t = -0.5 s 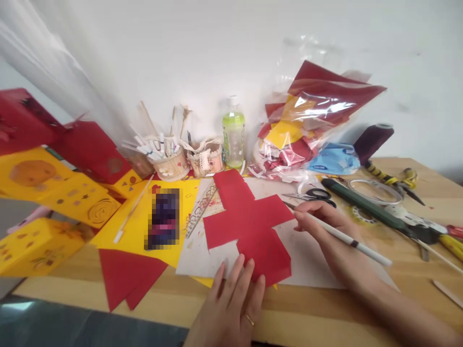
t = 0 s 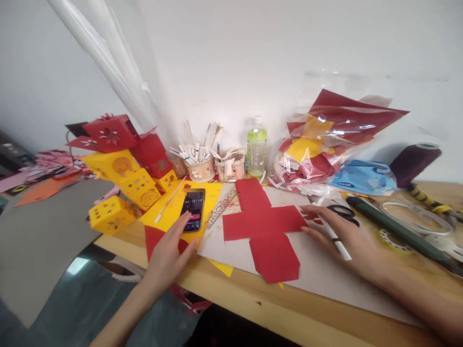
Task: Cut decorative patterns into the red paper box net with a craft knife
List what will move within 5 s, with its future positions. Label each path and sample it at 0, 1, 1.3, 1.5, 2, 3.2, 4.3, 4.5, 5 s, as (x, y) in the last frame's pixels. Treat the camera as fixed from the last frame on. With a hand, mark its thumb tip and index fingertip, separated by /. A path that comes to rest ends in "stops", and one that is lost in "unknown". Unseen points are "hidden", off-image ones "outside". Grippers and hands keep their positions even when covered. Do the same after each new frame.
red cross-shaped paper box net: (262, 225) (262, 225) (262, 225) (263, 223) (262, 223) (260, 208) (267, 211) (264, 209) (263, 209)
white pen with black band: (333, 236) (333, 237) (330, 234) (321, 232) (320, 235) (349, 221) (315, 211) (310, 209) (306, 208)
dark smartphone: (192, 209) (187, 196) (179, 202) (179, 202) (179, 202) (179, 202) (179, 202) (179, 202) hidden
left hand: (196, 239)/(191, 215) (191, 203)/(187, 188) (229, 222)/(233, 210) (240, 231)/(240, 209) (238, 230)/(243, 211) (247, 214)/(243, 210) (303, 280)/(286, 253) (298, 268)/(290, 252) (291, 255)/(291, 248)
right hand: (308, 226)/(304, 213) (311, 229)/(304, 215) (309, 228)/(304, 212) (302, 231)/(299, 211) (303, 233)/(297, 213) (318, 212)/(322, 204) unknown

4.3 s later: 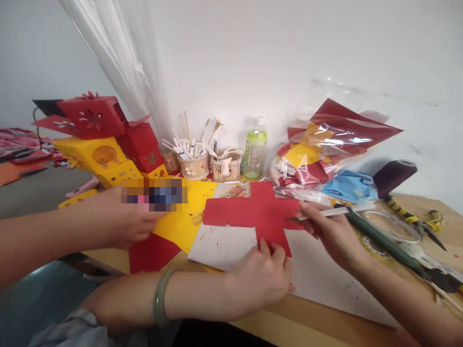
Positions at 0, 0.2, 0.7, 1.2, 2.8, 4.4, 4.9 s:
red cross-shaped paper box net: (262, 214) (259, 212) (258, 212) (262, 214) (260, 219) (263, 229) (260, 222)
white pen with black band: (312, 218) (307, 216) (302, 214) (308, 220) (314, 231) (310, 224) (316, 214)
left hand: (294, 285)/(278, 258) (290, 272)/(282, 256) (285, 260)/(284, 252) (277, 256)/(279, 253) (278, 260)/(273, 258) (279, 277)/(273, 267) (281, 251)/(273, 250)

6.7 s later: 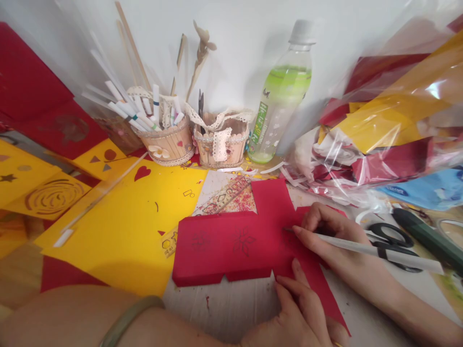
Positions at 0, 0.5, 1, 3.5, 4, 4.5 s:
white pen with black band: (360, 249) (358, 251) (386, 229) (367, 254) (371, 244) (432, 241)
right hand: (294, 224)/(314, 239) (291, 225)/(312, 240) (312, 215)/(336, 227) (300, 232)/(313, 260) (314, 216)/(328, 251) (362, 204)/(375, 247)

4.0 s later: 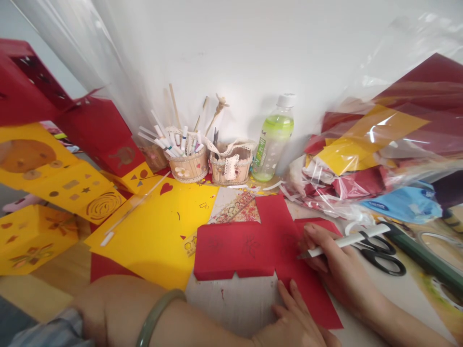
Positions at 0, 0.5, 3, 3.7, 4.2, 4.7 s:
white pen with black band: (344, 242) (375, 235) (371, 286) (372, 282) (376, 289) (375, 294)
right hand: (303, 222)/(317, 251) (332, 211)/(346, 244) (298, 258)/(323, 283) (304, 255)/(325, 281) (303, 261)/(326, 276) (304, 275)/(327, 286)

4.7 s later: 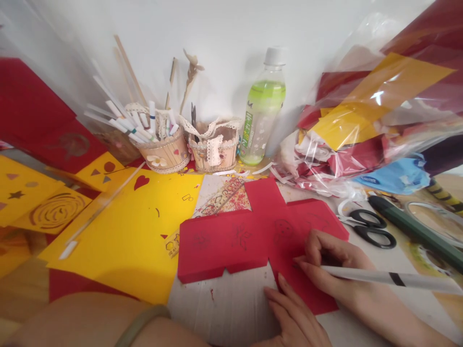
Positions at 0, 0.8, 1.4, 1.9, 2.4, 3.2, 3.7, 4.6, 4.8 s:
white pen with black band: (376, 277) (379, 277) (379, 277) (379, 276) (378, 276) (377, 272) (382, 265) (386, 305) (389, 309)
right hand: (300, 261)/(324, 271) (301, 258)/(329, 274) (298, 253)/(328, 271) (299, 254)/(328, 271) (300, 254)/(327, 271) (300, 250)/(329, 275) (354, 255)/(368, 264) (309, 268)/(337, 298) (308, 266)/(336, 297)

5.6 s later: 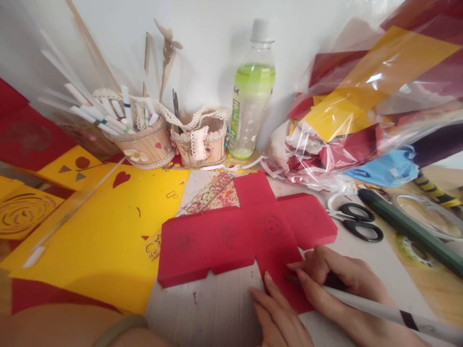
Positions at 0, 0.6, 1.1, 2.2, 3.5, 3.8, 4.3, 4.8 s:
white pen with black band: (376, 308) (373, 308) (372, 307) (372, 303) (372, 299) (371, 300) stops

